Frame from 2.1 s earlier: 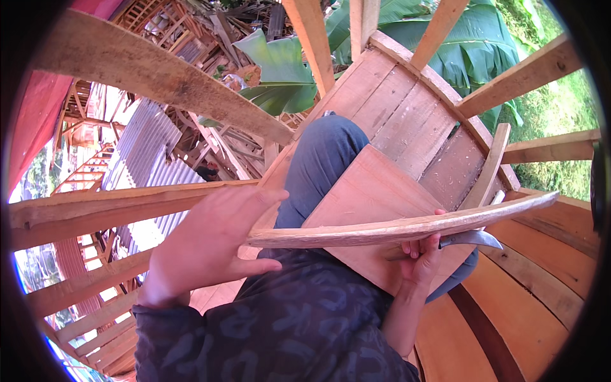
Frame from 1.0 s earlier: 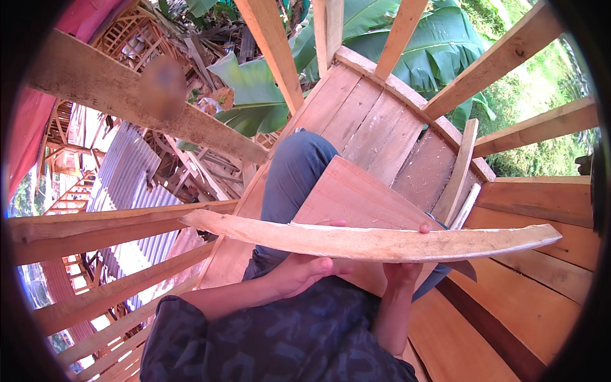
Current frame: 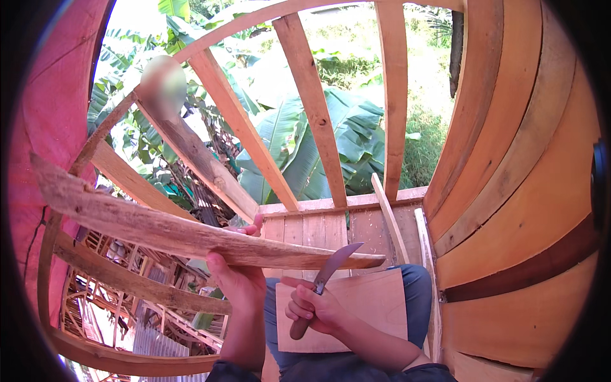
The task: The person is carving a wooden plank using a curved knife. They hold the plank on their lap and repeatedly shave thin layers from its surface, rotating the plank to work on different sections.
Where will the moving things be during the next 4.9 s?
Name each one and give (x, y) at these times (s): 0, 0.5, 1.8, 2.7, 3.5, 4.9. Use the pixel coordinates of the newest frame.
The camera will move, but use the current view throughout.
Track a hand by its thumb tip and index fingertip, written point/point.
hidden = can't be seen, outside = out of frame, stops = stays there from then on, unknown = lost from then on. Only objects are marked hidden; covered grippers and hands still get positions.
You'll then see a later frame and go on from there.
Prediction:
long narrow wooden plank: (205, 243) outside (327, 228) (347, 285) (361, 298) (358, 299)
curved knife: (323, 278) (386, 250) (321, 290) (374, 297) (355, 317) (352, 315)
left hand: (207, 259)/(223, 228) (299, 114)/(255, 118) (281, 332)/(286, 291) outside/(274, 369) outside/(281, 380) outside/(279, 377)
right hand: (297, 288)/(283, 285) (345, 261)/(348, 241) (293, 317)/(287, 281) (359, 301)/(377, 303) (348, 322)/(372, 325) (344, 321)/(368, 321)

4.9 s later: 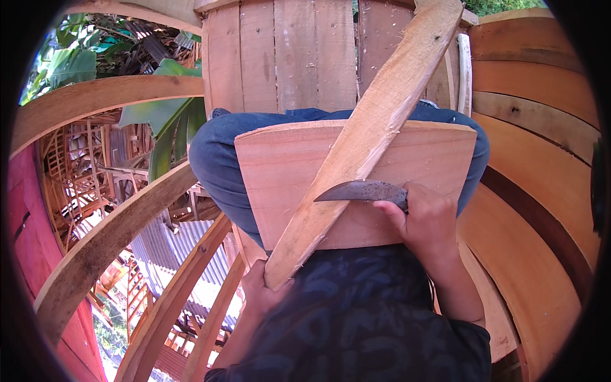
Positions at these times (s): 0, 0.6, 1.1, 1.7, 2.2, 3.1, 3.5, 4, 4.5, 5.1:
long narrow wooden plank: (368, 136) (366, 130) (372, 136) (361, 134) (356, 134) (378, 133) (377, 133) (380, 141) (383, 147) (386, 145)
curved knife: (384, 192) (392, 187) (484, 131) (394, 179) (383, 184) (403, 175) (410, 165) (396, 200) (508, 134) (413, 190)
left hand: (292, 281)/(272, 269) (291, 278)/(272, 267) (293, 277)/(274, 265) (290, 277)/(276, 258) (291, 280)/(278, 254) (294, 279)/(282, 258) (297, 277)/(284, 257) (298, 277)/(284, 260) (297, 282)/(284, 263) (302, 283)/(288, 262)
right hand: (373, 205)/(408, 206) (395, 195)/(427, 203) (466, 145)/(474, 167) (395, 181)/(425, 190) (378, 197)/(413, 201) (390, 189)/(426, 194) (404, 172)/(436, 183) (395, 208)/(426, 215) (495, 154)/(498, 184) (410, 198)/(443, 206)

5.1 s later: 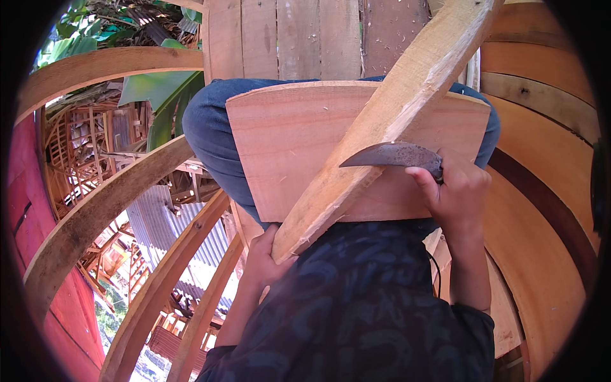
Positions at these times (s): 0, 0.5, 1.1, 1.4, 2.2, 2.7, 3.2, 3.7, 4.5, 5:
long narrow wooden plank: (389, 117) (380, 119) (373, 116) (367, 117) (366, 112) (359, 100) (355, 101) (360, 106) (375, 109) (368, 110)
curved knife: (415, 157) (404, 183) (555, 130) (410, 170) (554, 118) (487, 87) (419, 125) (407, 135) (461, 93) (416, 127)
left hand: (298, 257)/(285, 234) (298, 255)/(280, 238) (294, 257)/(278, 235) (296, 258)/(279, 234) (296, 251)/(277, 230) (293, 250)/(278, 224) (292, 251)/(274, 229) (293, 251)/(272, 236) (297, 250)/(269, 240) (294, 248)/(267, 239)
right hand: (411, 163)/(447, 176) (407, 190)/(437, 200) (539, 135)/(532, 169) (416, 176)/(442, 188) (539, 123)/(533, 157) (472, 103)/(484, 130) (427, 129)/(453, 148) (411, 146)/(442, 163) (456, 119)/(481, 143) (399, 142)/(442, 157)

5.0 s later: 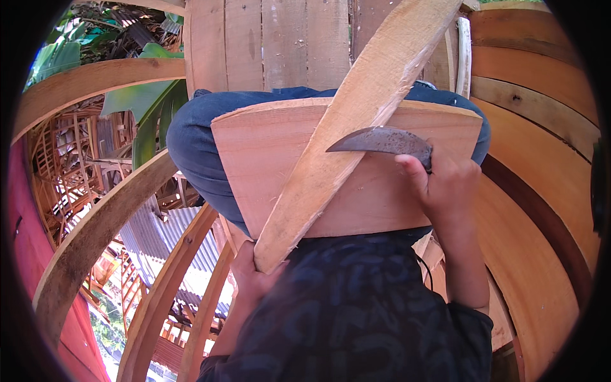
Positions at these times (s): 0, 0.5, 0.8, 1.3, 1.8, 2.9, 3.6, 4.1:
long narrow wooden plank: (353, 119) (354, 121) (360, 123) (363, 110) (377, 98) (385, 91) stops
curved knife: (404, 143) (515, 89) (394, 142) (473, 121) (532, 101) (506, 85) (480, 88) (403, 138)
left hand: (287, 260)/(261, 253) (289, 260)/(266, 248) (292, 258)/(272, 239) (292, 259)/(275, 239) (290, 254)/(274, 234) (296, 240)/(280, 223) (301, 232)/(282, 218) (300, 233)/(282, 220)
right hand: (388, 160)/(429, 171) (505, 98)/(502, 135) (389, 160)/(426, 174) (468, 134)/(473, 154) (513, 102)/(509, 134) (482, 96)/(484, 125) (461, 102)/(467, 129) (409, 140)/(437, 158)

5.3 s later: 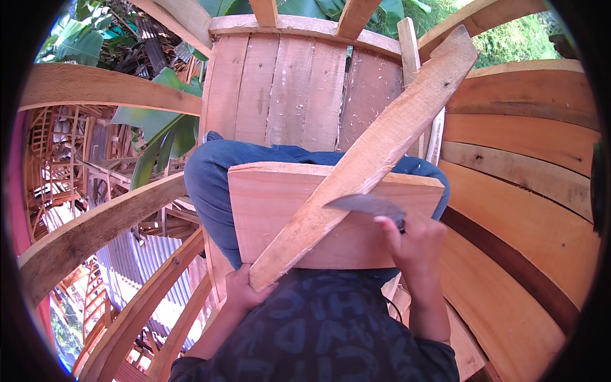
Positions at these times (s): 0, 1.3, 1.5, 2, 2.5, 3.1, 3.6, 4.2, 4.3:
long narrow wooden plank: (370, 160) (371, 164) (374, 163) (378, 167) (375, 166) (360, 153) (344, 166) (377, 184) (377, 184)
curved knife: (384, 208) (462, 164) (411, 208) (495, 173) (498, 168) (462, 208) (404, 208) (475, 213) (457, 220)
left hand: (276, 285)/(260, 267) (278, 284)/(258, 270) (272, 286)/(257, 266) (279, 287)/(260, 269) (277, 287)/(258, 273) (261, 295)/(253, 274) (253, 295)/(251, 279) (261, 297)/(256, 279) (262, 297)/(256, 279)
right hand: (379, 218)/(405, 230) (453, 177)/(457, 205) (406, 215)/(428, 233) (479, 182)/(477, 205) (484, 174)/(479, 203) (448, 220)/(444, 229) (397, 222)/(422, 230) (471, 218)/(471, 232) (451, 229)/(458, 242)

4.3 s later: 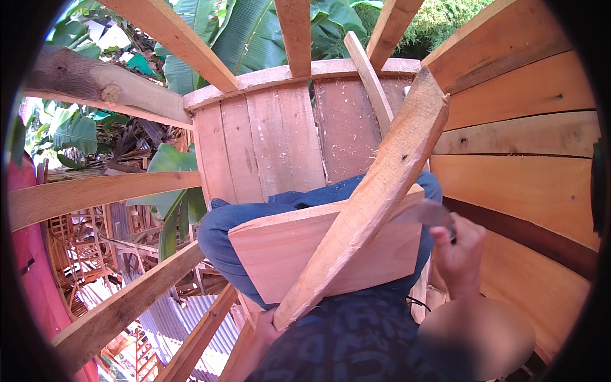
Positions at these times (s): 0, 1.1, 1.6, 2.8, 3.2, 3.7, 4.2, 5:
long narrow wooden plank: (375, 199) (359, 189) (370, 194) (360, 185) (370, 198) (363, 203) (386, 204) (351, 187)
curved knife: (435, 216) (385, 209) (386, 223) (442, 138) (426, 161) (416, 166) (442, 167) (385, 197)
left hand: (296, 324)/(288, 310) (292, 315)/(278, 309) (292, 316)/(278, 310) (297, 314)/(282, 304) (287, 319)/(273, 307) (301, 293)/(284, 255) (337, 296)/(339, 281) (345, 252)/(341, 227)
right hand: (426, 228)/(446, 234) (377, 219)/(411, 223) (379, 231)/(416, 238) (432, 149)/(446, 175) (406, 173)/(389, 172) (381, 186)/(373, 174) (411, 190)/(392, 159) (376, 209)/(391, 207)

